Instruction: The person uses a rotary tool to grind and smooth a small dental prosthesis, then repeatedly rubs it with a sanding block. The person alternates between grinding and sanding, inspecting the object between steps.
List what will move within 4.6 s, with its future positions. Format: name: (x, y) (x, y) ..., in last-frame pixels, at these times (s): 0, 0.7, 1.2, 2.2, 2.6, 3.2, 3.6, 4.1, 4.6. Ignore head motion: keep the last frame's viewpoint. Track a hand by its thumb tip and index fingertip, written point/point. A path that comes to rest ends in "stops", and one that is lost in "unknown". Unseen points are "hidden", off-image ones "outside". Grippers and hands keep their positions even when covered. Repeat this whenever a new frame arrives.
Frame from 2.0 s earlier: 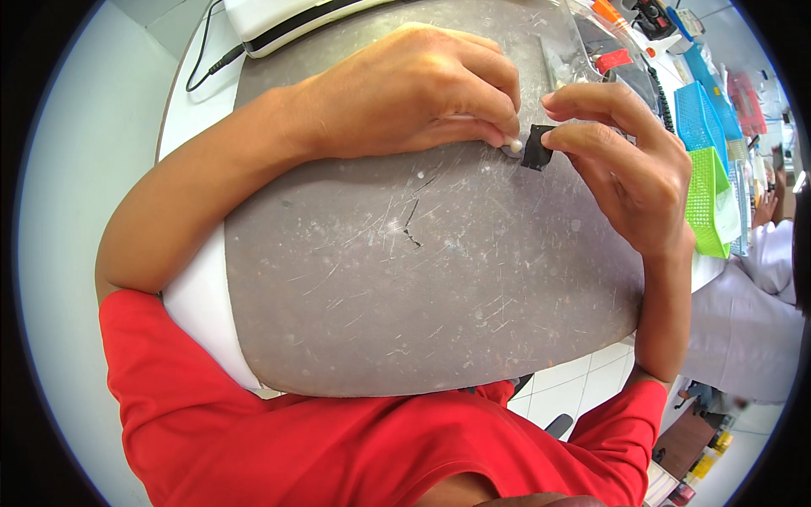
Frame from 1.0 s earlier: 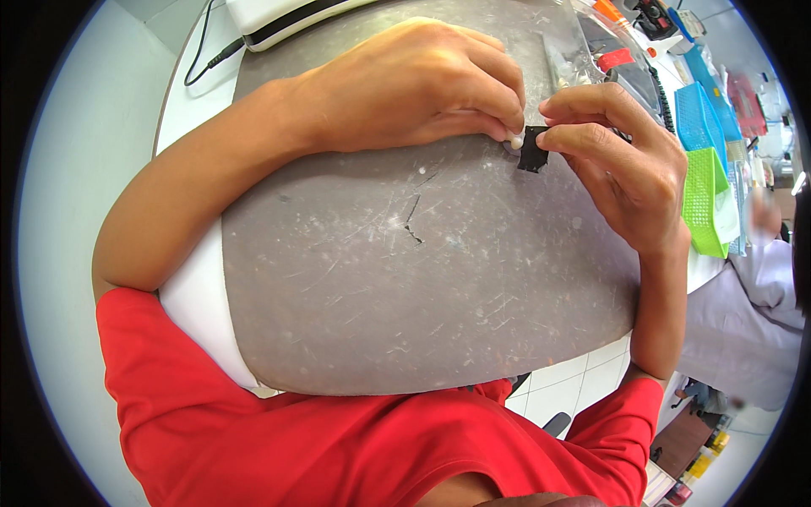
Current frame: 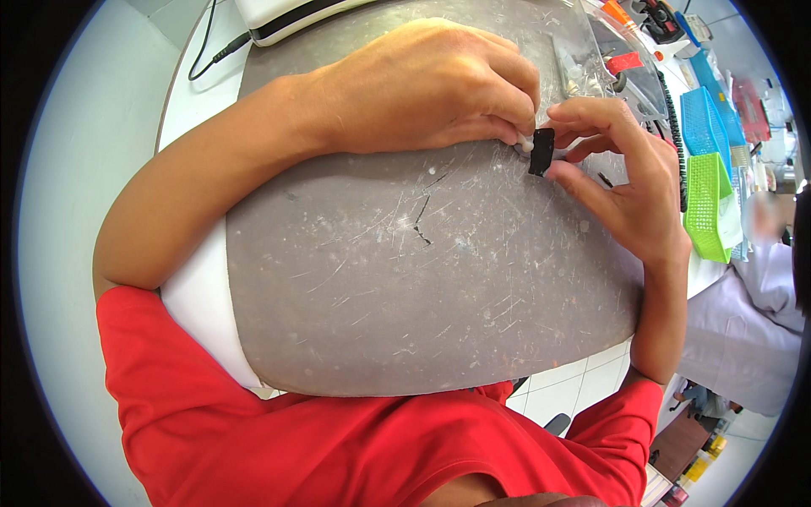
ivory dental bridge: (525, 144) (526, 146) (535, 113) (545, 111) (545, 113) (531, 151) stops
blue dental arch model: (522, 152) (527, 137) (530, 127) (540, 127) (541, 129) (528, 159) (526, 161) (528, 161) hidden
small black square sheet: (541, 152) (539, 151) (570, 127) (583, 124) (584, 127) (548, 154) (546, 159) stops
left hand: (503, 140)/(515, 127) (498, 138)/(511, 129) (497, 120)/(534, 93) (513, 134)/(563, 106) (516, 133)/(560, 116) (505, 150)/(514, 137) (512, 149)/(517, 139) stops
right hand: (560, 161)/(556, 115) (554, 159)/(552, 115) (567, 145)/(576, 90) (574, 144)/(582, 91) (573, 147)/(580, 93) (558, 159)/(567, 115) (567, 164)/(558, 148) (564, 167)/(554, 145) (561, 167)/(552, 143)

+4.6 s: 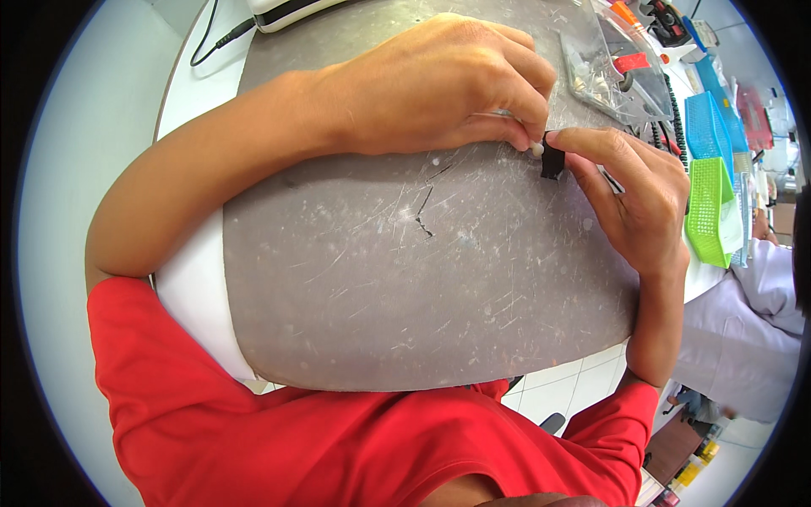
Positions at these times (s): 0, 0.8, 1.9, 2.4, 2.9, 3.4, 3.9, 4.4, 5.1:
small black square sheet: (553, 156) (552, 157) (551, 150) (550, 150) (549, 156) (547, 153) (564, 108) (566, 121) (566, 121)
left hand: (519, 147)/(524, 133) (519, 148)/(523, 130) (522, 145)/(524, 126) (512, 139)/(513, 132) (512, 133)/(513, 125) (519, 135)/(520, 124) (507, 144)/(514, 132) (499, 140)/(514, 130) (499, 136)/(508, 127)
right hand: (565, 163)/(557, 138) (568, 158)/(564, 142) (562, 158)/(568, 121) (563, 162)/(570, 134) (563, 156)/(554, 133) (567, 152)/(558, 141) (594, 129)/(580, 112) (541, 164)/(547, 143) (541, 161)/(545, 145)

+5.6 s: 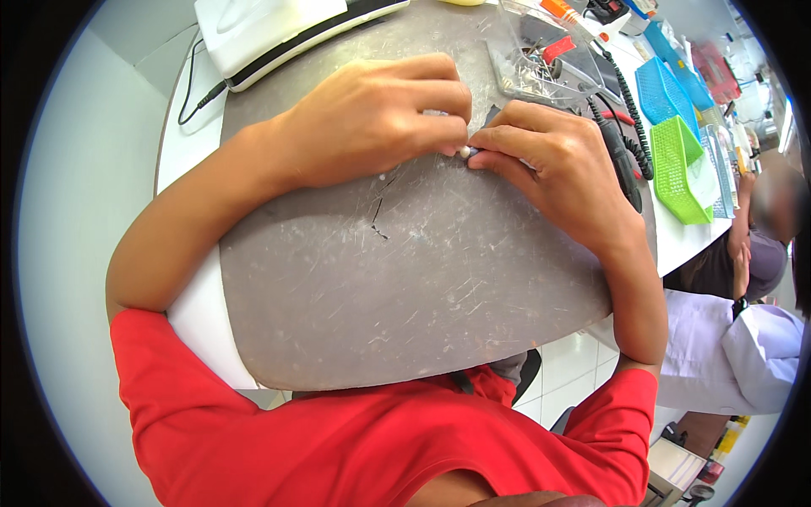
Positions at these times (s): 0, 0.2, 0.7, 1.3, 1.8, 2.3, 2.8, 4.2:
ivory dental bridge: (464, 152) (460, 147) (451, 74) (488, 136) (486, 168) (478, 159) (477, 154) (472, 152)
blue dental arch model: (473, 152) (469, 147) (458, 144) stops
black and silver rotary handpiece: (617, 158) (617, 158) (617, 158) (630, 146) (658, 164) (584, 204) (581, 209) (566, 200)
left hand: (437, 148)/(447, 137) (435, 143)/(445, 132) (452, 82)/(455, 64) (499, 119)/(511, 112) (479, 166)/(498, 156) (471, 172)/(481, 150) (476, 165)/(473, 151) (470, 163)/(466, 151)
right hand: (484, 162)/(487, 145) (479, 159)/(484, 143) (558, 130)/(556, 115) (637, 183)/(646, 201) (633, 121)/(582, 79) (525, 204)/(548, 149) (514, 213)/(542, 157) (506, 216)/(525, 155)

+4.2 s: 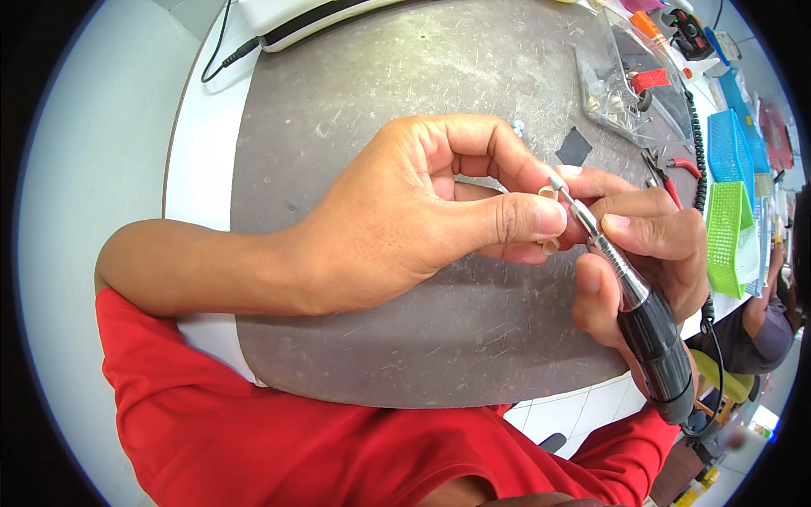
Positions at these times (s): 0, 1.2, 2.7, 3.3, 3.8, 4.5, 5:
ivory dental bridge: (549, 198) (558, 202) (569, 317) (533, 140) (534, 125) (549, 124) (540, 147)
blue dental arch model: (518, 128) (518, 128) (518, 128) (518, 128) (518, 128) (517, 141) (494, 73)
black and silver rotary handpiece: (641, 308) (651, 310) (759, 275) (694, 189) (710, 206) stops
left hand: (545, 213)/(542, 192) (556, 220)/(552, 202) (539, 350)/(573, 309) (548, 168)/(546, 136) (531, 144)/(537, 77) (480, 140)/(507, 119) (490, 65)/(491, 42)
right hand: (566, 283)/(611, 228) (573, 294)/(621, 233) (768, 246)/(747, 215) (678, 221)/(695, 201) (651, 192)/(662, 168) (575, 147)/(577, 137) (571, 171)/(574, 157)

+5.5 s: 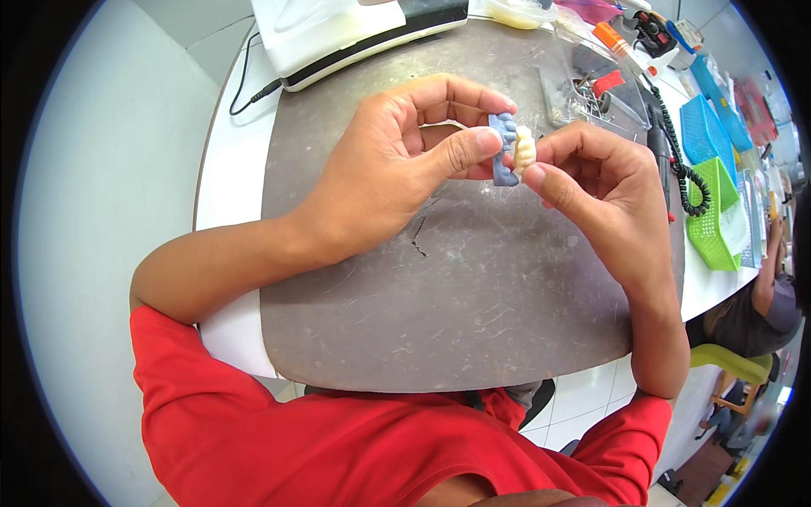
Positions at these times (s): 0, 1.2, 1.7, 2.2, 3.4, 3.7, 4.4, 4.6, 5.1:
ivory dental bridge: (523, 150) (522, 147) (523, 150) (521, 149) (526, 153) (530, 148) (497, 130) (491, 128) (497, 138)
blue dental arch model: (504, 150) (505, 152) (506, 154) (505, 145) (513, 168) (525, 163) (517, 145) (519, 140) (522, 154)
left hand: (497, 134)/(506, 108) (506, 154)/(514, 115) (508, 156)/(516, 118) (505, 165)/(510, 109) (504, 192)/(514, 133) (504, 185)/(516, 132) (499, 162)/(501, 132) (492, 153)/(492, 129) (497, 166)/(502, 143)
right hand: (527, 174)/(529, 167) (536, 163)/(529, 121) (530, 170)/(530, 127) (529, 172)/(530, 125) (537, 188)/(545, 141) (538, 183)/(555, 133) (595, 135)/(599, 104) (573, 148)/(580, 136) (573, 162)/(580, 156)

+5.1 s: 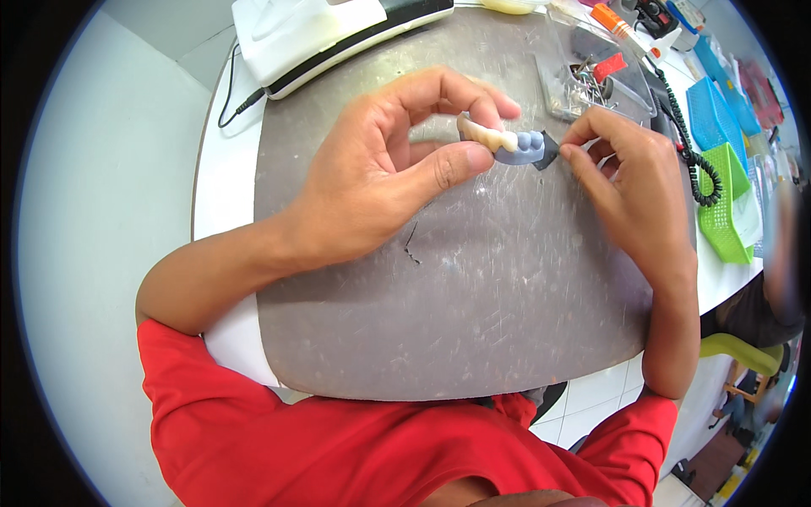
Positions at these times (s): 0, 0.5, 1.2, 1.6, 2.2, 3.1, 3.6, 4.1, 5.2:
ivory dental bridge: (487, 136) (473, 174) (485, 168) (486, 169) (486, 168) stops
blue dental arch model: (516, 151) (484, 178) (498, 170) (499, 170) (499, 171) (493, 175) (494, 173) (500, 169) (490, 176)
small black square sheet: (546, 151) (540, 154) (541, 157) (527, 185) (540, 153) (505, 214) (505, 209) (531, 171) (505, 184)
left hand: (488, 166)/(493, 140) (469, 191)/(480, 167) (474, 175)/(479, 159) (470, 175)/(475, 161) (472, 179)/(476, 162) (470, 173)/(483, 157) (467, 169)/(478, 155) stops
right hand: (576, 154)/(583, 147) (560, 159)/(568, 146) (574, 158)/(567, 145) (554, 168)/(541, 170) (563, 151)/(555, 131) (537, 204)/(525, 194) (529, 200)/(525, 190) (557, 153)/(539, 146) (541, 163)/(510, 117)

